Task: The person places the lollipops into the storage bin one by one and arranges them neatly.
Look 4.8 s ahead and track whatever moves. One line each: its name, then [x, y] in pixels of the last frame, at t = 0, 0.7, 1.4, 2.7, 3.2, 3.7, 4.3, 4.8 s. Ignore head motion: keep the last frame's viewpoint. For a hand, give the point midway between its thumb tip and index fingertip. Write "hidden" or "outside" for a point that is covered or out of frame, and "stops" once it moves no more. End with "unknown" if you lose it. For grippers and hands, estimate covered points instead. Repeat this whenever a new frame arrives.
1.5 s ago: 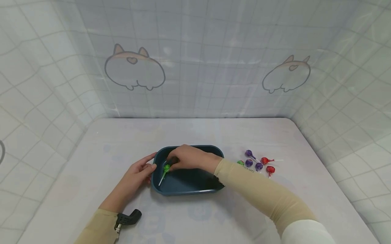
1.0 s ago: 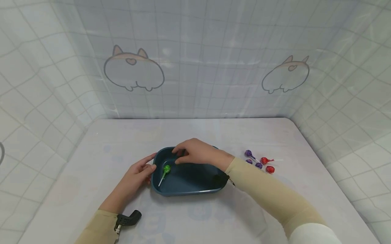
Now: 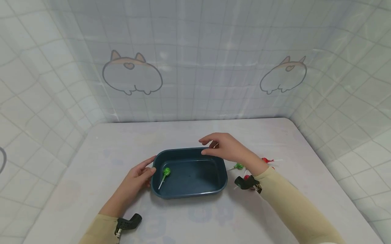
green lollipop: [239, 166] [239, 166] [239, 166] [238, 165] [237, 164] [238, 158] [242, 151] [243, 149]
right hand: [195, 149] [220, 147] [234, 151] [236, 165] [234, 168] [235, 159] [237, 152] [238, 150]

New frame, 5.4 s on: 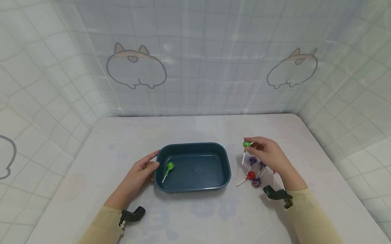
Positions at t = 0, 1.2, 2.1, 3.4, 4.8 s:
green lollipop: [247, 146] [213, 139] [183, 150] [176, 161] [175, 162]
right hand: [240, 145] [207, 140] [177, 150] [169, 162] [169, 163]

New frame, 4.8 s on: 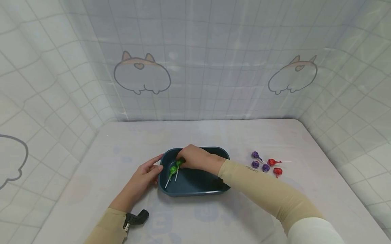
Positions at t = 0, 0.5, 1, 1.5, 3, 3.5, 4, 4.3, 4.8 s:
purple lollipop: [256, 156] [256, 156] [256, 156] [256, 156] [256, 156] [254, 152] [258, 142] [254, 144] [247, 145]
right hand: [172, 166] [173, 165] [175, 157] [193, 148] [248, 152] [248, 154] [251, 141] [248, 144] [243, 146]

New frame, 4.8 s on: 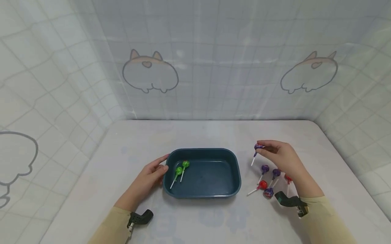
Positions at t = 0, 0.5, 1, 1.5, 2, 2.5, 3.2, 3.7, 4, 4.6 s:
purple lollipop: [257, 148] [241, 146] [218, 148] [198, 154] [188, 164] [189, 170] stops
right hand: [253, 148] [237, 147] [212, 149] [192, 156] [182, 165] [183, 172] [181, 174] [182, 170] [187, 160] [213, 147]

